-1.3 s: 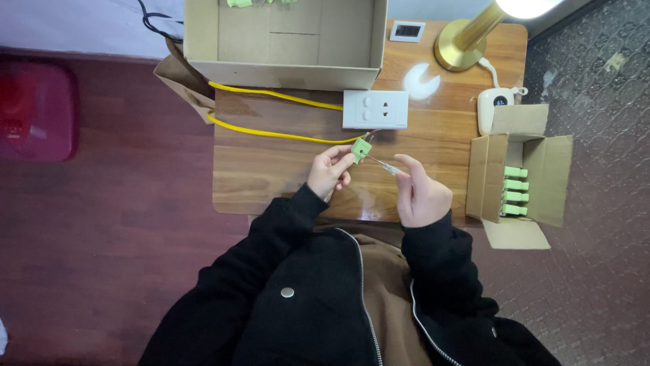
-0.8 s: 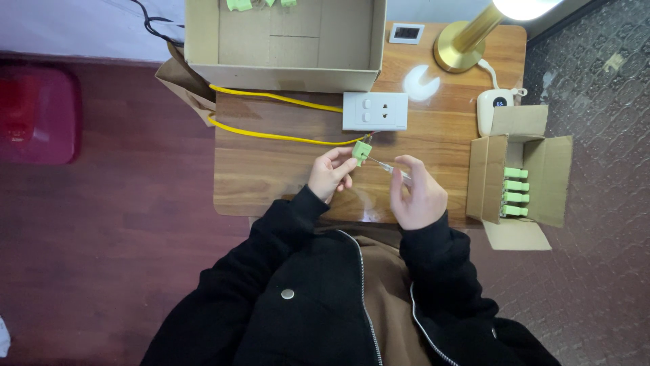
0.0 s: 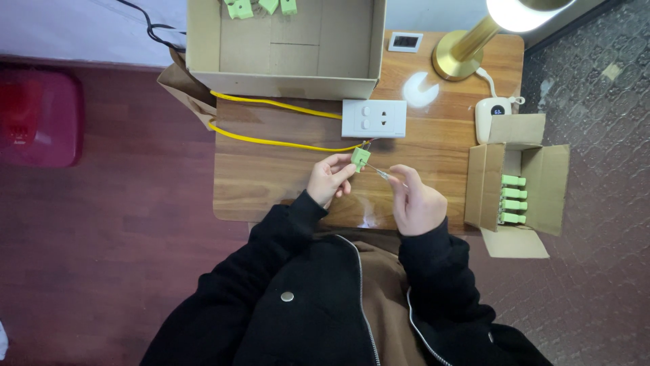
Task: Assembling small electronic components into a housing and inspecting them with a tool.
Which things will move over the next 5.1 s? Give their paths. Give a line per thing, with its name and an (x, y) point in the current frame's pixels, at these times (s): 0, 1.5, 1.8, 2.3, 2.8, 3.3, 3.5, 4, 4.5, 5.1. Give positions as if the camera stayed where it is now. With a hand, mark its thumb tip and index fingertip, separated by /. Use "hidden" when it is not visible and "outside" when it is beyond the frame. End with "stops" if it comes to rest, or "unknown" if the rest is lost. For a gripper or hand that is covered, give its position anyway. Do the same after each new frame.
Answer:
clear-handled screwdriver: (385, 175) (403, 189) (401, 186) (403, 179) (396, 178) (404, 183) (404, 179) (395, 172) (402, 176) (436, 167)
right hand: (396, 180)/(391, 173) (387, 181)/(397, 183) (393, 183)/(396, 183) (399, 182)/(402, 176) (394, 181)/(397, 186) (395, 186)/(402, 181) (398, 184)/(401, 181) (395, 180)/(399, 183) (398, 176)/(403, 180) (437, 174)/(446, 176)

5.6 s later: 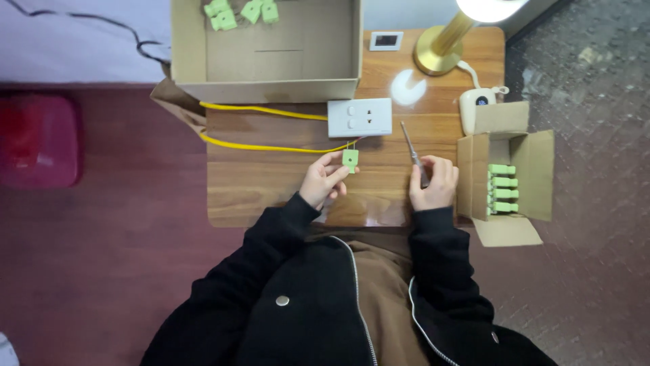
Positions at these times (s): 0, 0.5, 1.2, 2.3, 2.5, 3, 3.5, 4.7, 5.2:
green plug: (350, 160) (383, 154) (415, 126) (482, 180) stops
clear-handled screwdriver: (414, 156) (384, 168) (384, 168) (384, 168) (384, 168) (384, 168) (384, 168) (384, 168) (400, 167)
green plug body: (252, 10) (252, 10) (252, 10) (252, 10) (252, 10) hidden hidden (356, 179) (352, 177)
left hand: (348, 167)/(347, 153) (384, 148)/(385, 128) (400, 124)/(401, 125) (416, 121)/(414, 123) (389, 128)/(396, 131) (269, 80)/(269, 80) (270, 93)/(267, 85) (357, 184)/(351, 182) (362, 183)/(359, 167)
right hand: (417, 168)/(424, 162) (369, 160)/(370, 149) (377, 169)/(374, 158) (373, 169)/(373, 165) (384, 164)/(384, 162) (421, 195)/(421, 191) (423, 203)/(423, 199) (437, 163)/(437, 159) (421, 172)/(432, 174)

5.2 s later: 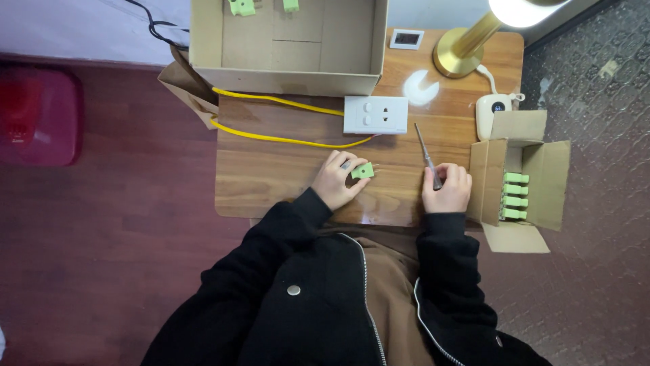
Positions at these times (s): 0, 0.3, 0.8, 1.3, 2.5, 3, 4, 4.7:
clear-handled screwdriver: (428, 160) (428, 156) (361, 151) (373, 144) (377, 154) (391, 155) (384, 161) (382, 165)
right hand: (427, 169)/(438, 172) (438, 162)/(451, 162) (381, 160)/(386, 157) (377, 160)/(384, 156) (380, 172)/(370, 170) (382, 164)/(365, 163) (381, 169)/(371, 167) (385, 170)/(371, 168)

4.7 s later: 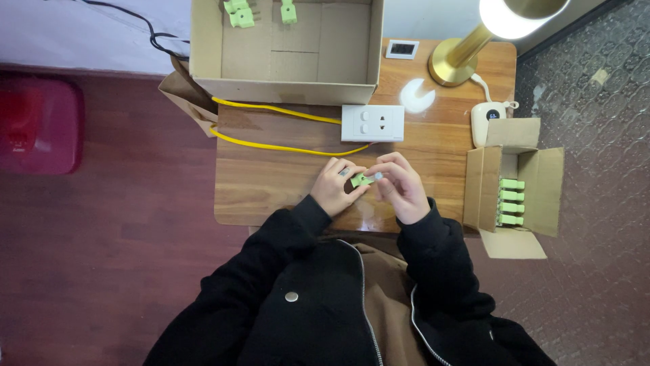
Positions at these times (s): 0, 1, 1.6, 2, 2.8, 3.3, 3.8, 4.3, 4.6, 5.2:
clear-handled screwdriver: (375, 177) (378, 183) (379, 180) (378, 175) (377, 175) (375, 173) (376, 174) (420, 169) (438, 160) (431, 159)
right hand: (382, 177)/(369, 176) (361, 192)/(378, 180) (363, 188)/(382, 175) (384, 174)/(367, 167) (372, 178)/(370, 167) (372, 179)/(372, 161) (377, 174)/(371, 161) (418, 172)/(426, 160) (442, 176)/(450, 177) (431, 182)/(437, 174)

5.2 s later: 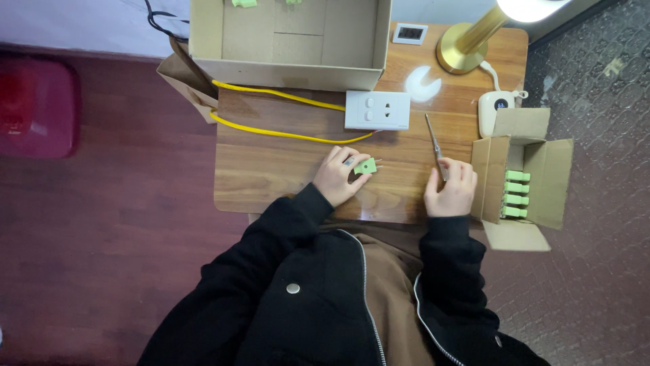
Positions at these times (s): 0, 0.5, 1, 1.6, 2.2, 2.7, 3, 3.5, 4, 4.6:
green plug cover: hidden hidden hidden hidden (385, 158) (377, 159) (385, 154) (394, 155) stops
left hand: (369, 175)/(369, 158) (365, 174)/(364, 158) (366, 183)/(366, 166) stops
right hand: (435, 172)/(441, 163) (398, 173)/(395, 163) (392, 176)/(390, 164) (372, 183)/(372, 166) (385, 170)/(389, 151) (385, 166)/(382, 156) (389, 161)/(388, 154) (394, 162)/(395, 155) (394, 162)/(395, 155) (381, 174)/(383, 173)

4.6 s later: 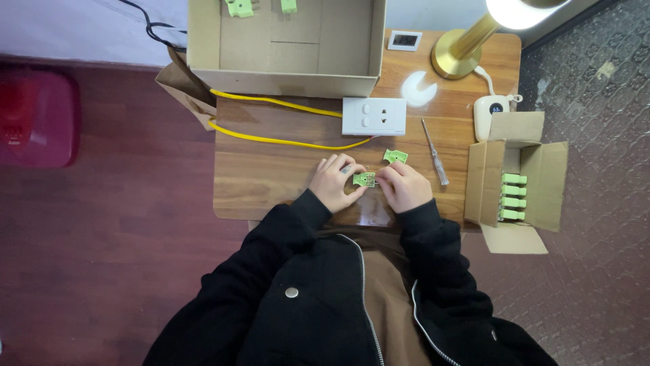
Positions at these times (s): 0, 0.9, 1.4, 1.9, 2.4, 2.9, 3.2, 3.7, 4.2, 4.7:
metal plug prong: (376, 177) (387, 166) stops
metal plug prong: (377, 183) (378, 183) (376, 183) (379, 179) (385, 171) stops
yellow cable: (287, 142) (287, 142) (287, 142) (287, 142) (287, 142) (287, 142) (289, 142) (287, 146) (279, 160) (277, 160)
left hand: (364, 190)/(363, 173) (365, 189)/(363, 173) (365, 189)/(363, 173) (365, 190)/(363, 173) (365, 189)/(363, 173) (366, 189)/(364, 172) (354, 157)/(357, 155) (354, 152)/(357, 148) (345, 182)/(347, 180) (343, 177)/(345, 176)
right hand: (379, 179)/(381, 178) (392, 171)/(394, 173) (378, 185)/(380, 183) (381, 182)/(383, 182) (392, 174)/(394, 175) (371, 186)/(373, 170) stops

